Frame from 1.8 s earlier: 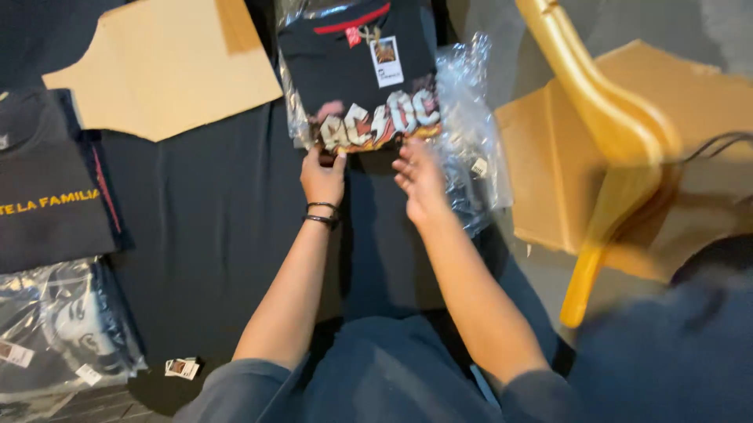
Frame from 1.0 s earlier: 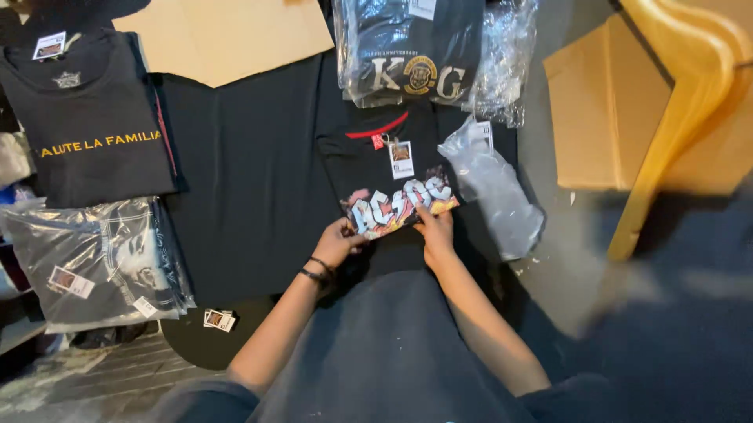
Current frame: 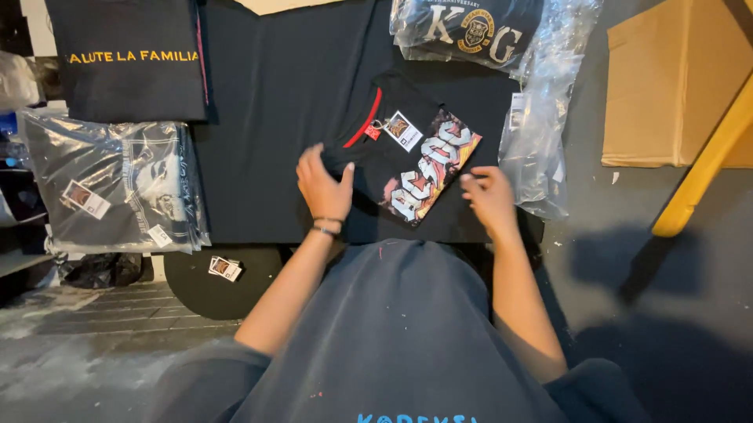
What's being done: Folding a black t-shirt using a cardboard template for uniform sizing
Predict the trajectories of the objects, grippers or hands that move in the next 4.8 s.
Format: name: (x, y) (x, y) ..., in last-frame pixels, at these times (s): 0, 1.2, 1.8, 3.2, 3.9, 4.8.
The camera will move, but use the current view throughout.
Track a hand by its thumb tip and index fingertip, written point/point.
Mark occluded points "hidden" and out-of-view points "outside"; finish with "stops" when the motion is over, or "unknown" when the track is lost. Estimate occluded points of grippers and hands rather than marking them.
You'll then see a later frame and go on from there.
black AC/DC t-shirt: (402, 150) (408, 151) (407, 157) (384, 167) (391, 163) (447, 167)
empty clear plastic bag: (538, 135) (557, 45) (543, 90) stops
left hand: (351, 167)/(321, 144) (355, 162)/(343, 152) (365, 147)/(351, 135) (379, 190)/(377, 183) (380, 146)/(359, 143) (376, 163)/(356, 129)
right hand: (465, 176)/(474, 170) (548, 71)/(585, 47) (449, 160)/(452, 157) (361, 200)/(372, 164) (359, 209)/(399, 152) (531, 177)/(553, 179)

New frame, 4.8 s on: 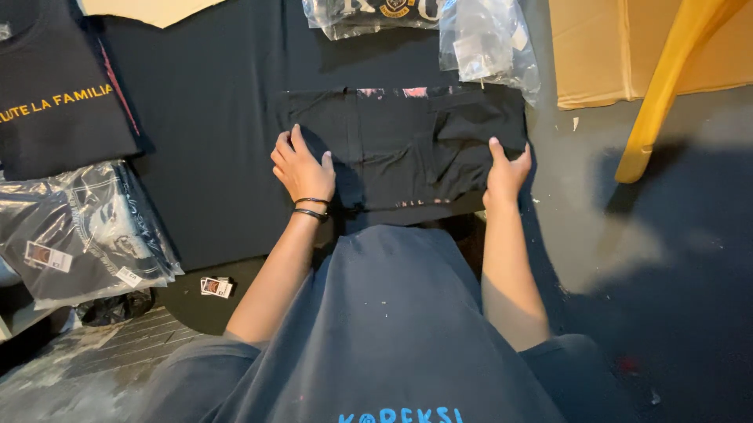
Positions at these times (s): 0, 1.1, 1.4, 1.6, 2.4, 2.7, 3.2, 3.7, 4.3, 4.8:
black AC/DC t-shirt: (402, 147) (249, 176) (219, 142) (278, 136) (304, 128) (350, 157) (331, 170) (324, 174) (327, 175) (321, 216)
left hand: (327, 158)/(296, 129) (105, 200)/(91, 160) (55, 163)/(57, 177) (153, 205)/(152, 177) (259, 179)/(253, 172) (238, 214)/(233, 210) (265, 175)/(253, 139) (271, 168)/(271, 163) (267, 178)/(257, 163) (244, 221)/(241, 208)
right hand: (494, 139)/(519, 135) (382, 186)/(388, 171) (424, 121)/(415, 125) (391, 169)/(411, 158) (417, 136)/(427, 134) (503, 132)/(517, 123) (382, 178)/(377, 161) (334, 175)/(330, 165) (416, 171)/(410, 149) (409, 211)/(399, 199)

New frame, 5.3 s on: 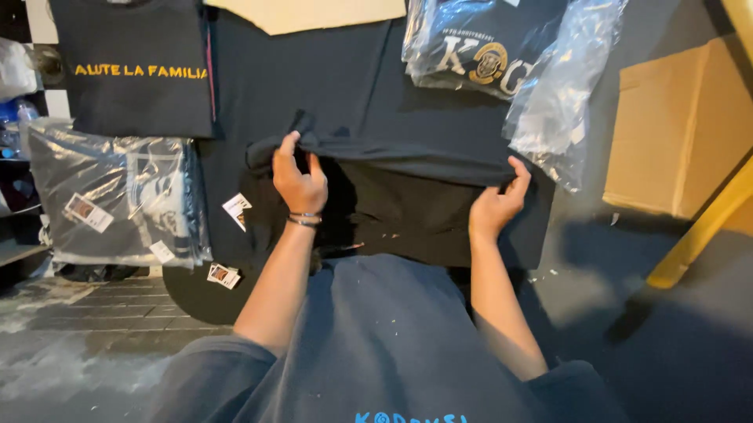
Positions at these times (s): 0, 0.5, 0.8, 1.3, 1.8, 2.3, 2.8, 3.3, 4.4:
black AC/DC t-shirt: (394, 194) (402, 72) (397, 87) (382, 131) (372, 155) (379, 163) (386, 152) (383, 151) (350, 160)
left hand: (307, 153)/(293, 132) (336, 83)/(324, 45) (299, 135)/(300, 112) (242, 206)/(245, 188) (279, 282)/(282, 260) (262, 212)/(241, 198) (244, 209)/(234, 212) (252, 241)/(234, 246) (210, 174)/(201, 172)
right hand: (499, 180)/(512, 160) (477, 103)/(502, 68) (477, 141)/(488, 116) (471, 228)/(472, 221) (486, 258)/(489, 252) (503, 233)/(530, 227) (516, 232)/(524, 237) (519, 244)/(529, 252) (464, 196)/(482, 176)

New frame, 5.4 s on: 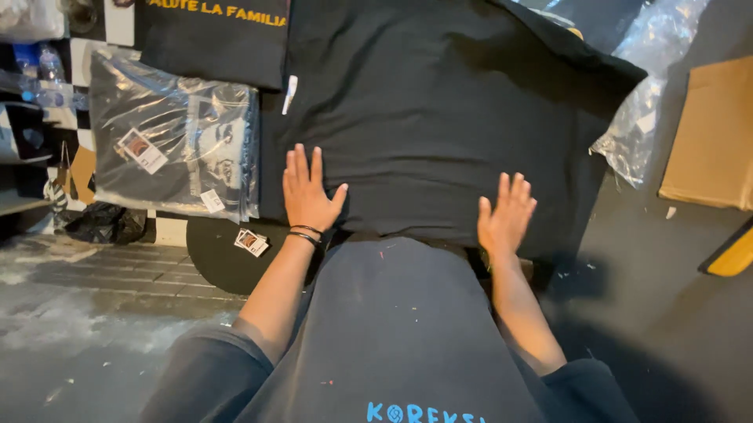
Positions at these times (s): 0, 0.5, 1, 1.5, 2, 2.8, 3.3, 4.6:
black AC/DC t-shirt: (435, 129) (442, 137) (452, 129) (457, 122) (492, 99) (432, 113) (427, 123) (429, 99)
cardboard folding template: outside outside outside outside outside outside outside (488, 141)
left hand: (345, 187)/(317, 150) (393, 190)/(383, 150) (404, 207)/(405, 171) (475, 88)/(472, 66) outside outside (388, 77)/(388, 50) outside
right hand: (483, 199)/(506, 174) (466, 205)/(483, 178) (527, 215)/(554, 194) (551, 121)/(567, 106) (643, 55)/(645, 57) outside outside (473, 43)/(501, 6)

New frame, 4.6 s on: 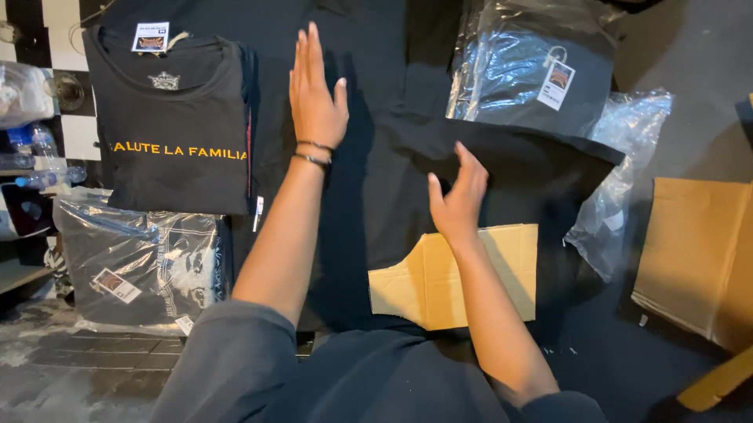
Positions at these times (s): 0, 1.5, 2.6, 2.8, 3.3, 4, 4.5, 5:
black AC/DC t-shirt: (400, 211) (421, 220) (421, 220) (421, 220) (424, 224) (419, 221) (412, 229) (421, 231)
cardboard folding template: (453, 278) (489, 293) (400, 237) (372, 233) (376, 232) (382, 227) (384, 223) (362, 231)
left hand: (338, 78)/(312, 31) (398, 277)/(380, 248) (314, 281)/(310, 269) (289, 253)/(265, 233) (278, 229)/(249, 211) (273, 230)/(263, 223) (255, 238)/(241, 230) (302, 250)/(283, 227)
right hand: (435, 176)/(458, 147) (520, 268)/(562, 248) (464, 256)/(471, 245) (435, 263)/(455, 241) (439, 266)/(460, 245) (437, 265)/(456, 243) (442, 264)/(461, 242) (431, 263)/(447, 239)

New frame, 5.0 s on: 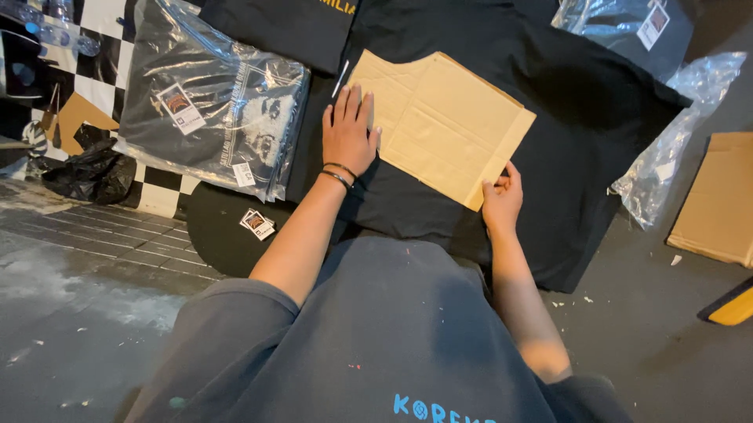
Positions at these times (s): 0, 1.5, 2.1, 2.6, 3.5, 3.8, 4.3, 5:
left hand: (378, 129)/(371, 95) (407, 148)/(390, 102) (407, 144)/(400, 97) (430, 154)/(425, 108) (428, 152)/(422, 105) (425, 149)/(418, 103) (376, 161)/(369, 126) (352, 177)/(333, 143)
right hand: (485, 183)/(507, 161) (578, 223)/(603, 211) (574, 230)/(603, 220) (580, 170)/(607, 149) (557, 130)/(602, 88) (487, 182)/(519, 155) (479, 205)/(505, 186) (485, 232)/(513, 213)

